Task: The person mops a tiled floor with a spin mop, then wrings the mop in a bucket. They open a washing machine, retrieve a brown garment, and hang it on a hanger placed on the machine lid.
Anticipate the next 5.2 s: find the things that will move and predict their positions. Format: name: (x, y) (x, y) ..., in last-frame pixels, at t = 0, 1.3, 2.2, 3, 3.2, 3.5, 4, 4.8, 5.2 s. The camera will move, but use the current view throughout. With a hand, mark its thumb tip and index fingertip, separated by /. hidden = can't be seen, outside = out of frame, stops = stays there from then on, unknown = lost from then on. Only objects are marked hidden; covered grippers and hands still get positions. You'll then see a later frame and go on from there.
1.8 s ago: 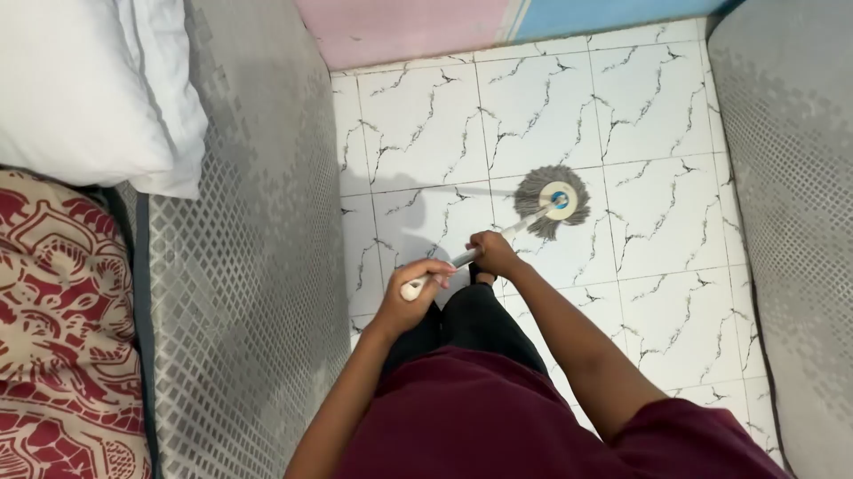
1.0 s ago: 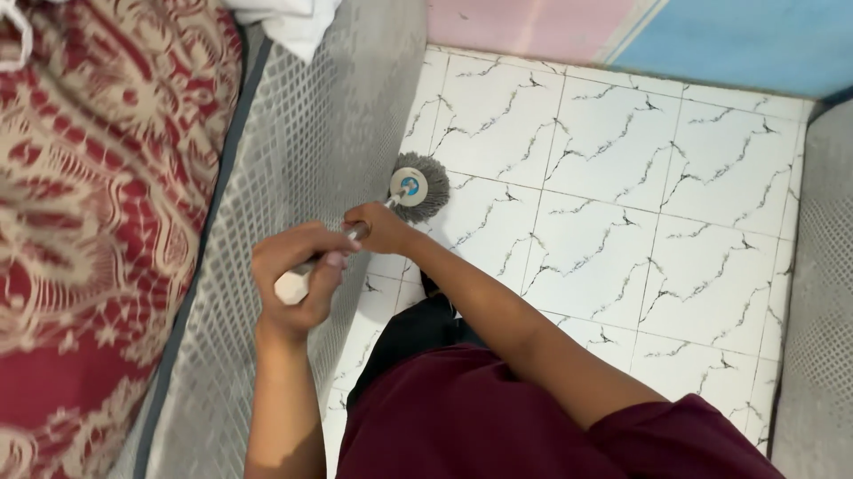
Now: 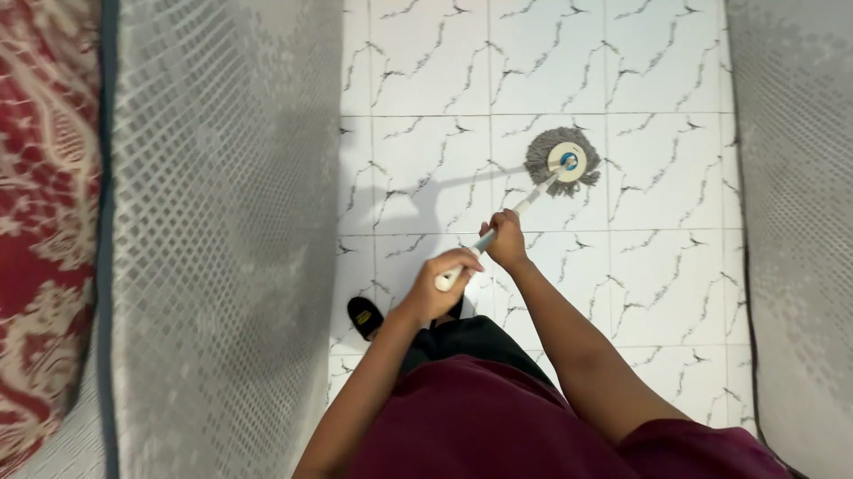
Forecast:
spin mop with grey head: (525, 204) (477, 245) (318, 300) (503, 302) (537, 325) (463, 369) outside (489, 462) (443, 463)
left hand: (470, 275)/(477, 271) (414, 299)/(426, 298) (207, 391)/(225, 375) (426, 323)/(440, 321) (463, 381)/(471, 377) (370, 438)/(380, 437) outside outside outside
right hand: (484, 223)/(492, 226) (440, 266)/(436, 256) (284, 328)/(278, 321) (455, 297)/(452, 290) (488, 318)/(493, 322) (420, 352)/(425, 354) outside/(240, 478) (444, 430)/(453, 434) (398, 431)/(399, 427)

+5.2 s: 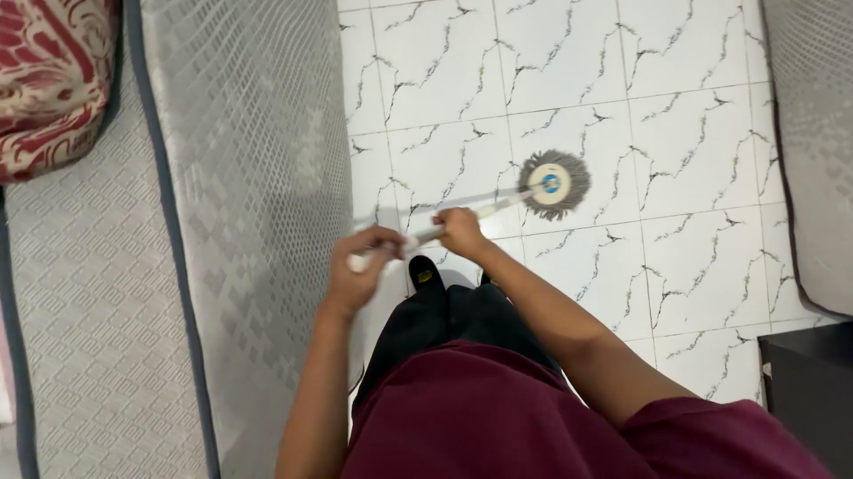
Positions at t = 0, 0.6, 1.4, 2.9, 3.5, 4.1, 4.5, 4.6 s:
spin mop with grey head: (489, 210) (377, 280) (620, 344) (561, 412) (548, 456) outside outside outside
left hand: (389, 245)/(400, 245) (329, 370)/(338, 358) (573, 428)/(586, 423) outside/(503, 473) outside outside outside outside
right hand: (438, 229)/(438, 226) (326, 308)/(334, 302) (557, 338)/(563, 339) (505, 396)/(493, 383) (490, 425)/(497, 425) outside outside outside

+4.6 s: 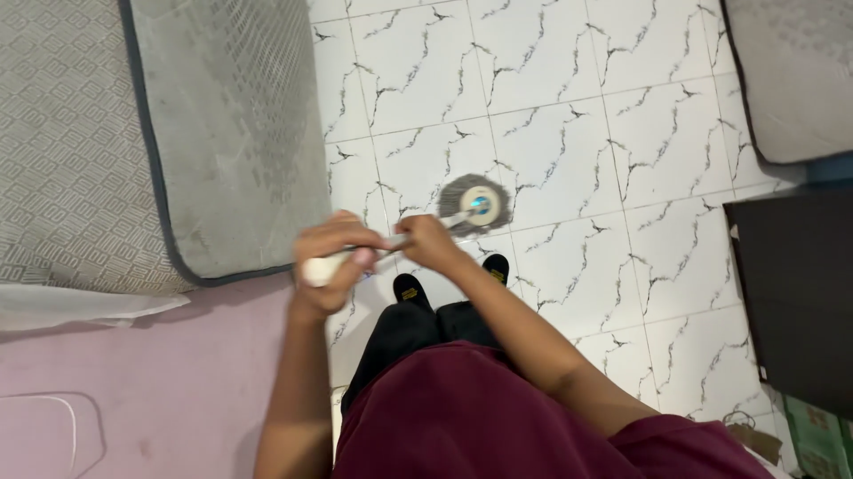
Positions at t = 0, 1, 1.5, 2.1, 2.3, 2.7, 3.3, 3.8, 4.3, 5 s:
spin mop with grey head: (449, 222) (312, 321) (403, 367) (569, 347) (530, 372) outside outside (463, 457) outside outside
left hand: (367, 254)/(381, 247) (147, 447)/(165, 426) outside (533, 430)/(540, 420) (477, 457)/(484, 447) outside outside outside outside outside
right hand: (398, 244)/(398, 233) (260, 351)/(266, 347) (358, 377)/(344, 368) (527, 354)/(540, 352) (484, 360)/(497, 367) outside outside (429, 433)/(437, 436) outside outside

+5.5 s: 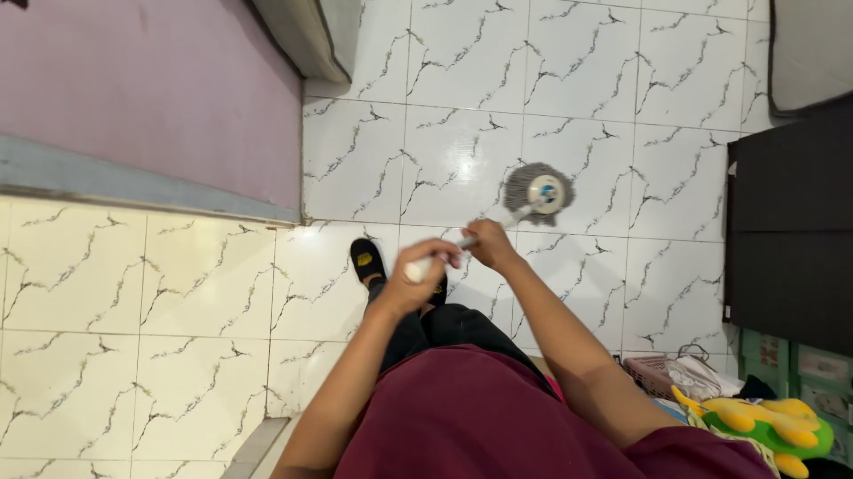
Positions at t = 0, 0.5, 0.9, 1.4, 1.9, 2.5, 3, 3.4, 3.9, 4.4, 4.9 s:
spin mop with grey head: (509, 221) (409, 251) (206, 311) (289, 319) (445, 307) (189, 359) (212, 332) (429, 304) (473, 318) (355, 363) (364, 317)
left hand: (444, 257)/(459, 258) (299, 296)/(313, 300) (90, 428)/(102, 428) (149, 410)/(163, 407) (359, 357)/(370, 355) outside/(4, 471) (25, 437)/(47, 415) (337, 323)/(349, 327) (368, 336)/(379, 346) (344, 294)/(355, 309) (292, 278)/(295, 295)
right hand: (462, 233)/(473, 239) (369, 263)/(372, 261) (192, 327)/(219, 322) (263, 318)/(265, 319) (416, 302)/(423, 308) (161, 347)/(187, 355) (176, 317)/(202, 328) (392, 290)/(394, 280) (431, 294)/(434, 305) (366, 298)/(369, 300) (371, 253)/(364, 267)

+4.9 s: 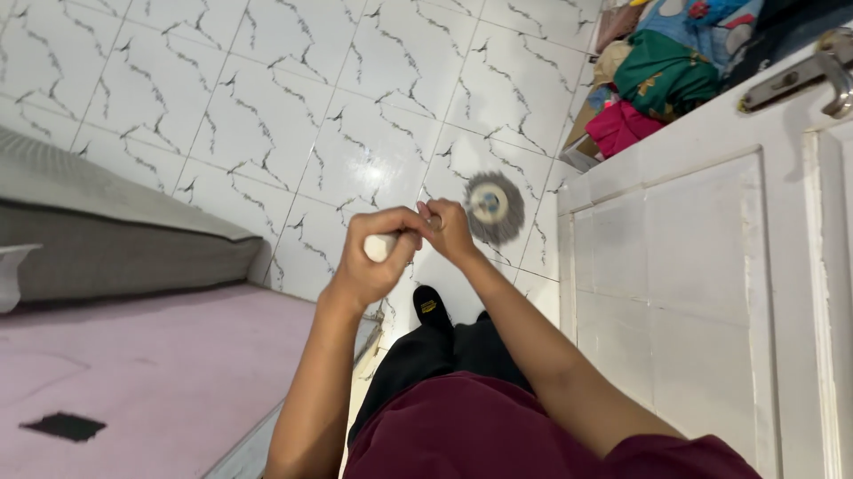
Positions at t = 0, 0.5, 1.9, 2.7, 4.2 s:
spin mop with grey head: (469, 212) (464, 254) (413, 399) outside outside
left hand: (409, 235)/(425, 237) (466, 352)/(481, 343) outside outside outside
right hand: (417, 208)/(429, 221) (432, 275)/(452, 274) (388, 395)/(404, 394) (377, 465)/(389, 467) outside

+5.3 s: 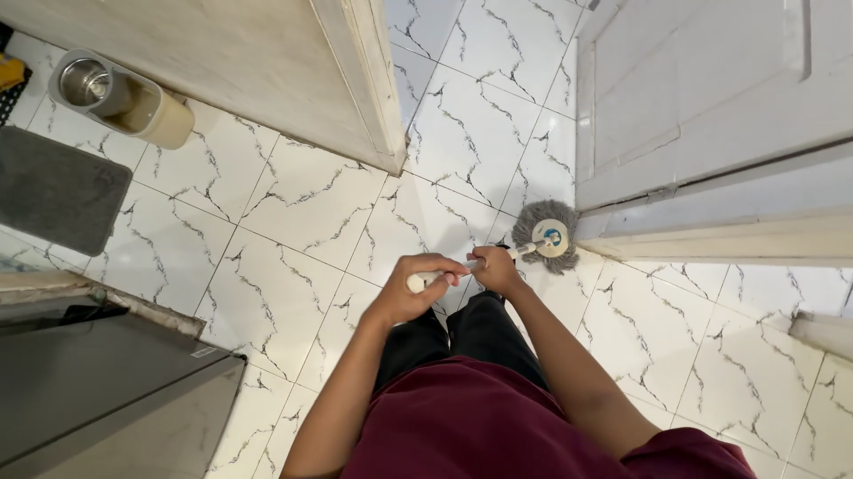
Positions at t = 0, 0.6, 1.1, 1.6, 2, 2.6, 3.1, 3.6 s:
spin mop with grey head: (516, 251) (393, 217) (445, 200) (528, 203) (423, 194) (379, 234) (396, 259) (531, 185)
left hand: (445, 280)/(463, 272) (319, 281)/(336, 273) (381, 251)/(400, 240) (476, 249)/(488, 246) (364, 249)/(375, 245) (308, 296)/(324, 280) (330, 272)/(321, 227) (405, 251)/(392, 194)
right hand: (478, 265)/(473, 261) (351, 242)/(360, 244) (406, 227)/(404, 226) (484, 221)/(494, 229) (388, 220)/(396, 223) (362, 259)/(360, 257) (370, 263)/(379, 262) (532, 156)/(534, 174)

